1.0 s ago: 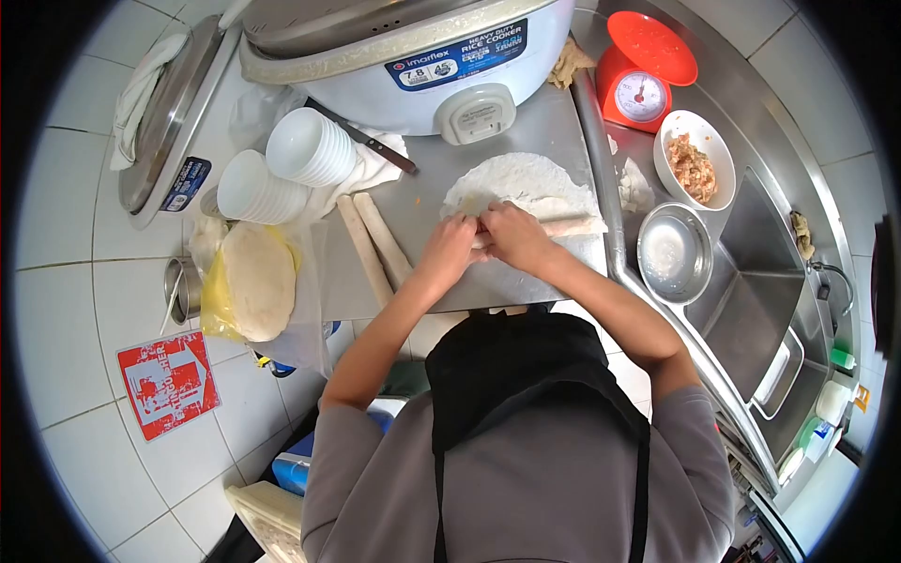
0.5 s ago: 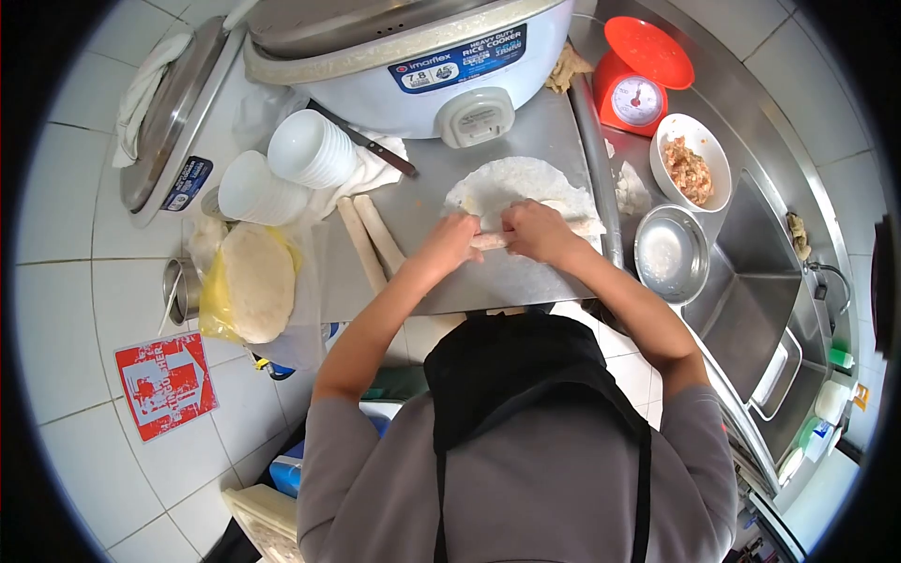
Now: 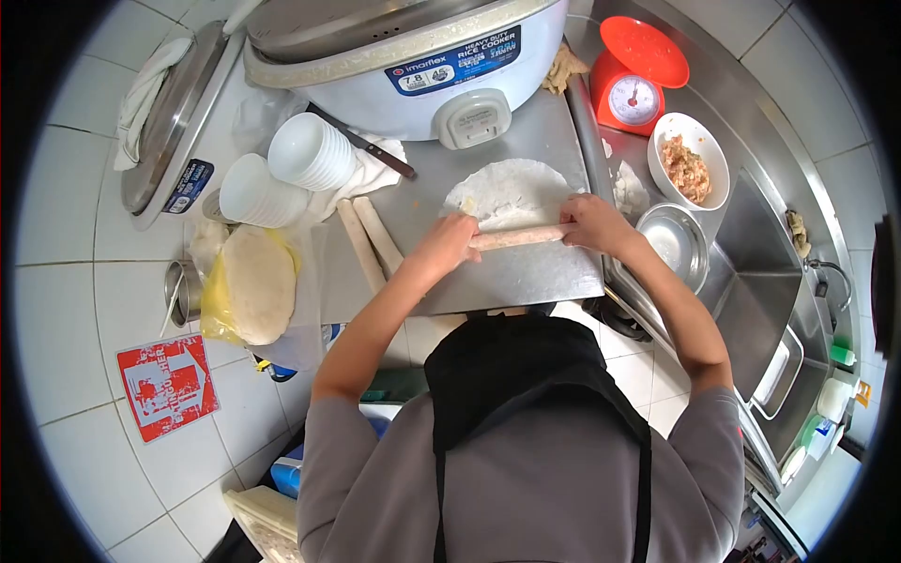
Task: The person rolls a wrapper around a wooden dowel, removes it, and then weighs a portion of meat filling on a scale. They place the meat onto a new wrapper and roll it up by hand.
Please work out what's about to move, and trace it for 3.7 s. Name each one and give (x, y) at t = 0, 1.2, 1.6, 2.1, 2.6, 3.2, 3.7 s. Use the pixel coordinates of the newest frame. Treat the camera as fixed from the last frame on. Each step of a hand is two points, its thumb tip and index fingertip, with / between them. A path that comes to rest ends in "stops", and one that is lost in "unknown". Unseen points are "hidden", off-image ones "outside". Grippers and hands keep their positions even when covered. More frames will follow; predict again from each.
white spring roll wrapper with meat filling: (518, 214) (514, 215) (516, 214) (517, 214) (517, 210) (514, 204) (512, 193)
left hand: (476, 258)/(471, 236) (478, 256)/(469, 237) (476, 257)/(467, 238) (476, 256)/(466, 239) (496, 252)/(490, 221) (509, 241)/(515, 214) (511, 229)/(513, 198)
right hand: (567, 240)/(564, 222) (536, 248)/(532, 231) (521, 251)/(520, 231) (608, 235)/(613, 221) (542, 244)/(534, 228) (536, 230)/(524, 210) (536, 214)/(525, 196)

